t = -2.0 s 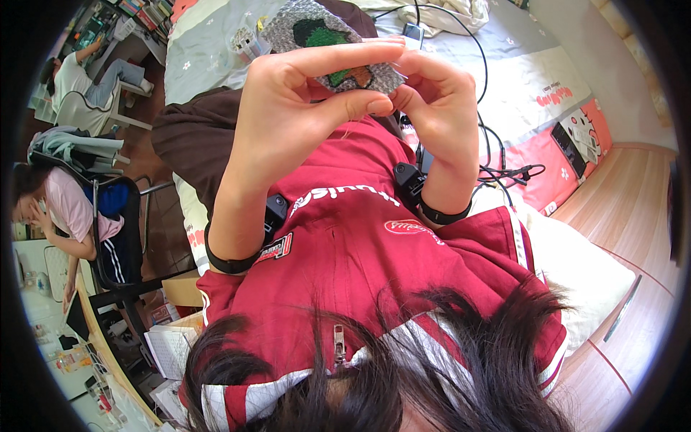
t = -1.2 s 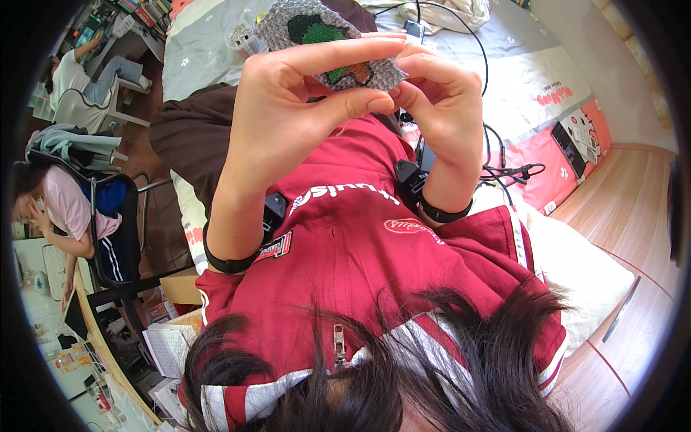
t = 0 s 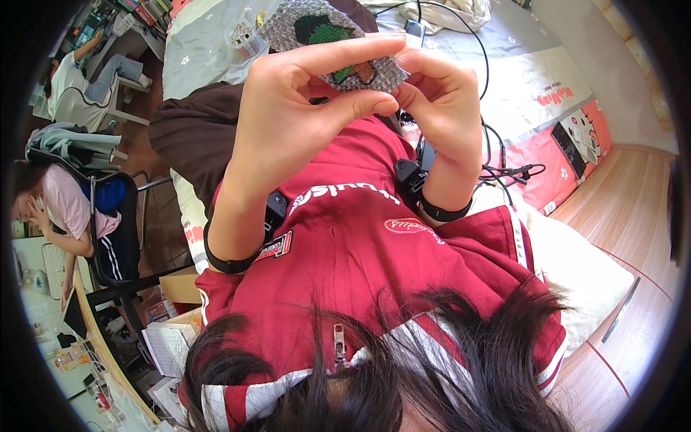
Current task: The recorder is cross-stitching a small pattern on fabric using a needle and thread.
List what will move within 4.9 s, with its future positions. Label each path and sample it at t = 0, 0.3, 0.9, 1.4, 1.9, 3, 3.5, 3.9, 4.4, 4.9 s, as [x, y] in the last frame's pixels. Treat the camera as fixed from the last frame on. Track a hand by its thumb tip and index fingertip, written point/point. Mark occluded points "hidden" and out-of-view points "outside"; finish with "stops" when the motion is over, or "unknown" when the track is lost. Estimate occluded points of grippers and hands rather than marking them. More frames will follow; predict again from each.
grey cross-stitch fabric with tree pattern: [334, 41] [333, 40] [329, 37] [340, 45] [336, 45] [328, 36] [325, 35] [333, 40] [235, 24] [303, 28]
needle with brown thread: hidden hidden hidden hidden hidden [388, 60] [361, 63] [388, 87] [551, 217] [365, 68]
left hand: [379, 101]/[392, 41] [381, 102]/[393, 40] [379, 99]/[392, 37] [375, 106]/[396, 51] [383, 115]/[401, 49] [355, 81]/[375, 34] [352, 74]/[391, 34] [353, 66]/[385, 20] [275, 22]/outside [356, 53]/[359, 16]
right hand: [388, 85]/[385, 71] [386, 87]/[383, 65] [393, 100]/[386, 85] [395, 100]/[394, 90] [390, 99]/[392, 85] [399, 67]/[403, 54] [380, 82]/[377, 69] [391, 92]/[402, 103] [611, 246]/[597, 257] [399, 76]/[398, 59]

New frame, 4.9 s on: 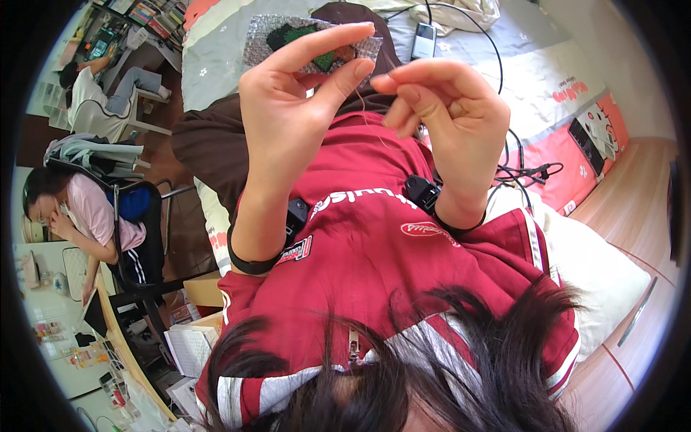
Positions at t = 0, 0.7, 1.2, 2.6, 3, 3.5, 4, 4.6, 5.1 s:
grey cross-stitch fabric with tree pattern: [311, 43] [322, 46] [326, 48] [350, 57] [349, 58] [353, 63] [352, 65] [343, 54] [341, 48]
needle with brown thread: [373, 79] [384, 67] [386, 69] [388, 88] [458, 35] [534, 56] [533, 56] [412, 70] [404, 95]
left hand: [363, 64]/[363, 28] [365, 76]/[372, 28] [367, 80]/[381, 33] [390, 96]/[399, 40] [392, 99]/[401, 45] [392, 124]/[405, 57] [395, 128]/[411, 59] [388, 106]/[399, 53] [388, 101]/[398, 46]
right hand: [406, 84]/[404, 68] [406, 79]/[403, 71] [406, 82]/[403, 73] [412, 73]/[384, 64] [490, 39]/[480, 28] [539, 67]/[536, 47] [539, 68]/[533, 51] [417, 68]/[408, 53] [409, 98]/[399, 90]

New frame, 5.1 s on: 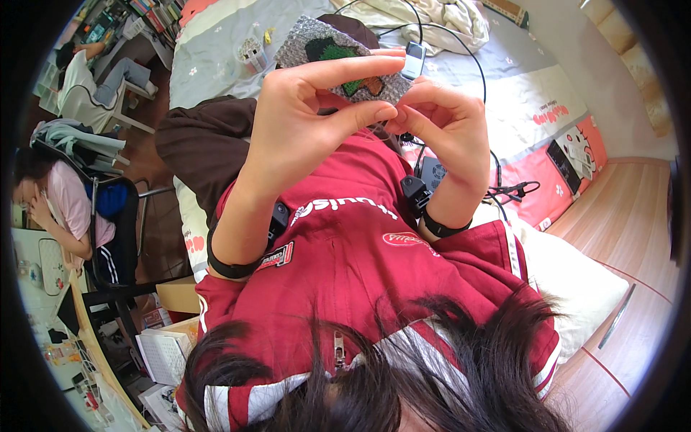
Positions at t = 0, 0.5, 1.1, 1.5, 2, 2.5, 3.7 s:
grey cross-stitch fabric with tree pattern: [342, 59] [341, 59] [344, 62] [342, 60] [326, 56] [330, 56] [340, 58]
left hand: [381, 115]/[396, 63] [382, 116]/[398, 63] [384, 120]/[400, 67] [383, 117]/[401, 67] [375, 104]/[386, 51] unknown
right hand: [399, 113]/[391, 104] [399, 113]/[391, 102] [397, 115]/[393, 105] [391, 105]/[397, 93] [377, 105]/[386, 94] [373, 108]/[386, 98] [390, 92]/[398, 84]

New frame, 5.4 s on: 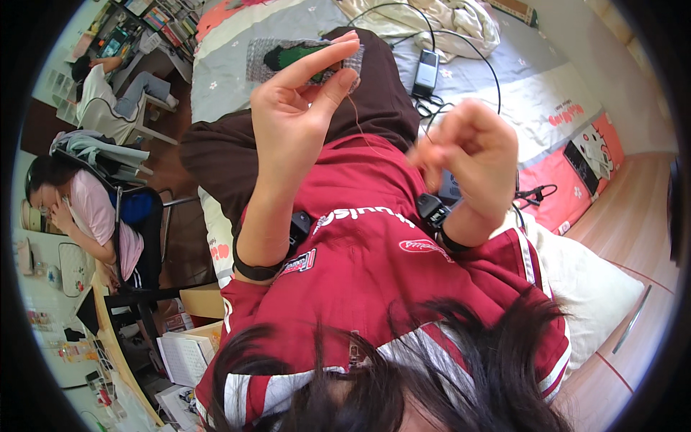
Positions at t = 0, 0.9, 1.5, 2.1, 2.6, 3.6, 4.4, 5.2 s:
grey cross-stitch fabric with tree pattern: [302, 59] [342, 70] [350, 82] [363, 87] [362, 88] [363, 88] [364, 86] [338, 51]
needle with brown thread: [416, 157] [394, 92] [400, 102] [468, 77] [499, 68] [522, 77] [414, 93] [361, 65]
left hand: [350, 74]/[349, 43] [378, 102]/[380, 46] [381, 115]/[409, 72] [388, 117]/[410, 73] [383, 110]/[409, 76] [381, 113]/[414, 81] [375, 115]/[390, 62] [347, 54]/[332, 12]
right hand: [430, 144]/[437, 140] [410, 109]/[408, 96] [406, 109]/[408, 97] [411, 96]/[392, 92] [503, 78]/[500, 71] [526, 94]/[524, 95] [417, 83]/[413, 69] [363, 68]/[369, 74]

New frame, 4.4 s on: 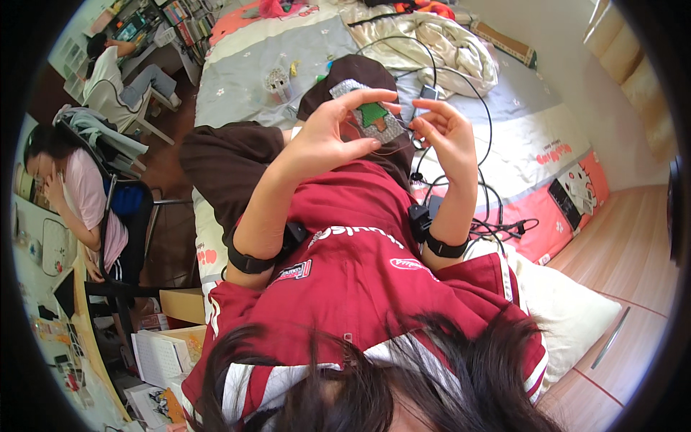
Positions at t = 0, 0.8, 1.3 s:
grey cross-stitch fabric with tree pattern: [369, 113] [348, 78] [358, 80]
needle with brown thread: [411, 124] [366, 94] [367, 98]
left hand: [376, 141]/[395, 94] [356, 81]/[347, 40] [358, 62]/[360, 59]
right hand: [415, 115]/[413, 101] [368, 97]/[373, 102] [370, 100]/[375, 105]

